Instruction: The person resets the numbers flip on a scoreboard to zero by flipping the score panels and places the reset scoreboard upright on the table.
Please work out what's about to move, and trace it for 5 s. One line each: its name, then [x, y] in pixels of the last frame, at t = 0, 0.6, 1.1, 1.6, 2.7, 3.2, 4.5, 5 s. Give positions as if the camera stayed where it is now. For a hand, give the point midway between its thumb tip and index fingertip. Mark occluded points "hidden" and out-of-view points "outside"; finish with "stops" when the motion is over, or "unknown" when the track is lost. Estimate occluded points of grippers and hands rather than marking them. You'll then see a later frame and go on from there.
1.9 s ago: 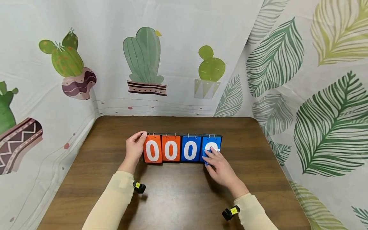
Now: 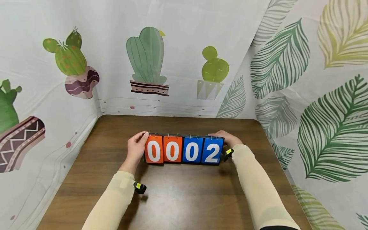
blue number 1 flip card: hidden hidden [212, 135] [213, 134] [216, 124] [213, 144] [212, 150] [212, 152]
right hand: [206, 138] [208, 137] [208, 135] [210, 134] [213, 119] [209, 150] [201, 166] [213, 137]

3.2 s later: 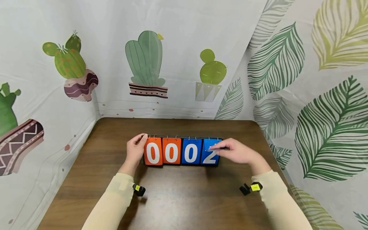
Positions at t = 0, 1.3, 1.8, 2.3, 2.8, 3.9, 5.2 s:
blue number 1 flip card: [212, 145] [211, 152] [211, 153] [211, 153] [211, 153] [211, 153] hidden
blue number 0 flip card: hidden hidden hidden hidden hidden [213, 124] [211, 153]
right hand: [208, 151] [200, 167] [211, 138] [209, 128] [207, 140] [210, 118] [203, 164]

